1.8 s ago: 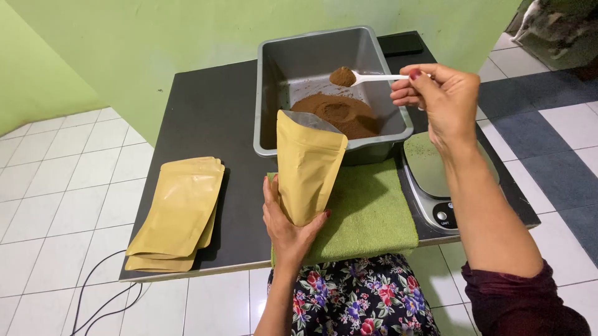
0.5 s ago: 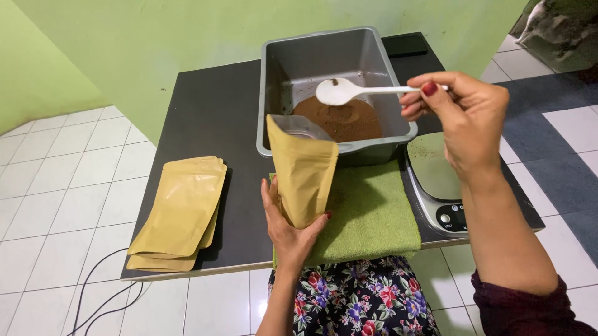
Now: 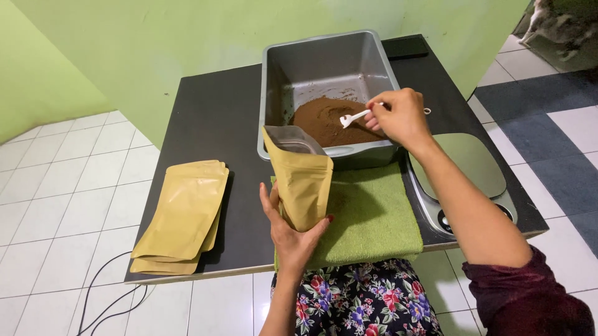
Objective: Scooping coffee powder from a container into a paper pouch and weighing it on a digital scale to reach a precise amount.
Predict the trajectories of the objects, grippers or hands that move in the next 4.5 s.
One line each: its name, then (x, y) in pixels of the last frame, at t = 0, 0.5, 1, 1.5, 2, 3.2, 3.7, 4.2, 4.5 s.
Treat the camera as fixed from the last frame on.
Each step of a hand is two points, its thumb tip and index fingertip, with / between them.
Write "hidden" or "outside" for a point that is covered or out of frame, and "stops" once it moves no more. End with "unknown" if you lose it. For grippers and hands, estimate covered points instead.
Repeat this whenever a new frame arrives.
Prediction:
white plastic spoon: (361, 115) (352, 109) (362, 101) (369, 91) (347, 123) (381, 113) (362, 115) (366, 102) (368, 91)
right hand: (370, 109)/(363, 108) (369, 99)/(361, 99) (394, 95)/(384, 91) (413, 84)/(405, 77) (397, 113)/(388, 106) (402, 107)/(393, 106) (378, 106)/(368, 106) (403, 93)/(394, 90) (409, 86)/(404, 78)

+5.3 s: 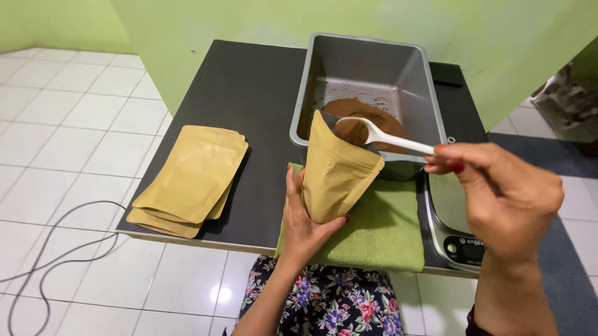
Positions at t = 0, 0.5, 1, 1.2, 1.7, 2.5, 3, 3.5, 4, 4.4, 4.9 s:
white plastic spoon: (388, 139) (410, 117) (382, 135) (378, 132) (390, 115) (410, 122) (380, 143) (406, 101) (389, 117) (388, 114) (405, 100)
right hand: (448, 158)/(445, 149) (460, 123)/(453, 113) (404, 130)/(396, 127) (401, 125)/(394, 123) (431, 116)/(425, 112) (483, 132)/(480, 120) (445, 172)/(430, 158) (430, 106)/(421, 100) (403, 116)/(395, 114) (409, 111)/(402, 106) (448, 105)/(441, 98)

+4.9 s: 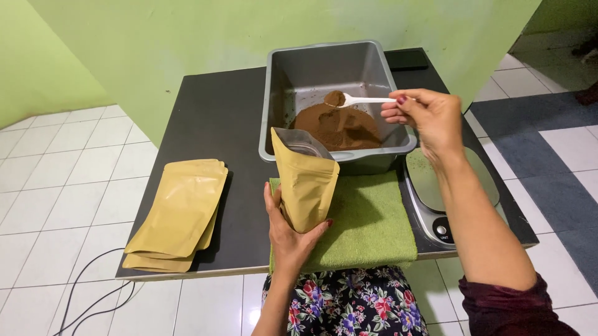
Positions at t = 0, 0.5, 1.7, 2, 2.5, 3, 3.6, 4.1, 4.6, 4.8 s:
white plastic spoon: (363, 100) (362, 119) (363, 136) (347, 134) (352, 117) (366, 102) (358, 121) (352, 129) stops
left hand: (333, 224)/(263, 185) (331, 224)/(268, 185) (335, 226)/(266, 185) (337, 226)/(266, 185) (336, 225)/(267, 185) (334, 226)/(269, 186) (333, 226)/(270, 187) (332, 225)/(270, 187) (329, 233)/(267, 185) (333, 238)/(265, 185)
right hand: (403, 96)/(396, 90) (423, 116)/(415, 108) (380, 132)/(372, 130) (362, 133)/(352, 132) (378, 114)/(372, 109) (406, 101)/(402, 94) (418, 123)/(414, 107) (417, 131)/(411, 117) stops

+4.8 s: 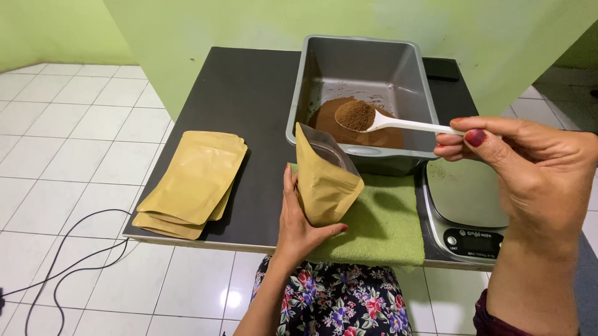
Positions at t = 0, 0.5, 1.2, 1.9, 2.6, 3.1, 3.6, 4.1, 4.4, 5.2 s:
white plastic spoon: (398, 123) (394, 127) (387, 127) (387, 130) (385, 137) (380, 139) (381, 140) (380, 137) (382, 137) (403, 112)
open kraft paper pouch: (326, 177) (320, 183) (319, 183) (320, 184) (318, 183) (318, 183) (318, 183) (325, 175) (332, 169) (335, 165)
left hand: (346, 230)/(288, 167) (296, 159)/(286, 137) (311, 138)/(312, 135) (305, 137)/(302, 139) (252, 213)/(252, 220) unknown
right hand: (469, 137)/(466, 119) (473, 137)/(466, 122) (468, 138)/(462, 124) (467, 140)/(460, 125) (465, 146)/(457, 130) (454, 150)/(447, 134) (454, 153)/(447, 135) (451, 149)/(444, 134) (448, 150)/(445, 132) (471, 131)/(461, 126)

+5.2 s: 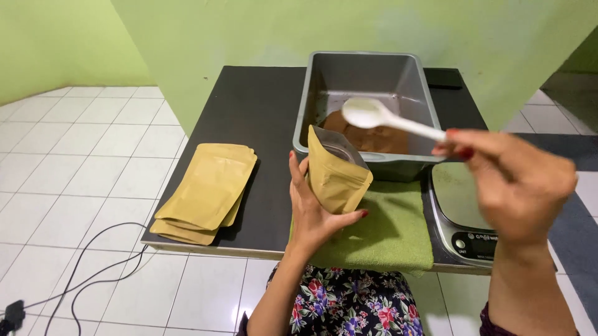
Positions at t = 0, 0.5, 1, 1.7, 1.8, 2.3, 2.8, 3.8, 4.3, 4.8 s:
white plastic spoon: (396, 121) (404, 112) (379, 127) (405, 103) (411, 100) (402, 125) (380, 134) (400, 133) (391, 121) (407, 105)
left hand: (367, 215)/(293, 155) (356, 223)/(293, 171) stops
right hand: (461, 137)/(451, 133) (420, 115)/(411, 113) (394, 125)/(385, 125) (445, 106)/(438, 98) (454, 103)/(450, 96) (465, 131)/(462, 118) (439, 154)/(430, 145) (409, 136)/(402, 134) (422, 120)/(416, 115) (457, 110)/(453, 101)

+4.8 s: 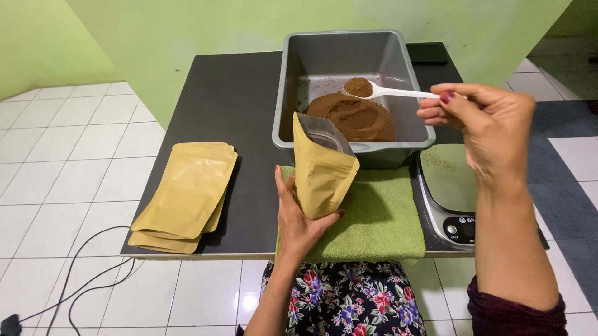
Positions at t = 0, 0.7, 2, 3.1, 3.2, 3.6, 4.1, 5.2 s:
white plastic spoon: (389, 91) (380, 131) (384, 128) (371, 108) (374, 104) (393, 94) (388, 118) (370, 89)
open kraft paper pouch: (322, 167) (323, 167) (333, 222) (322, 172) (319, 169) (324, 168) (327, 167) (310, 168)
right hand: (441, 94)/(438, 85) (447, 137)/(445, 123) (406, 127)/(397, 123) (408, 108)/(398, 102) (414, 106)/(405, 99) (446, 97)/(442, 88) (459, 123)/(450, 109) (390, 92)/(378, 92)

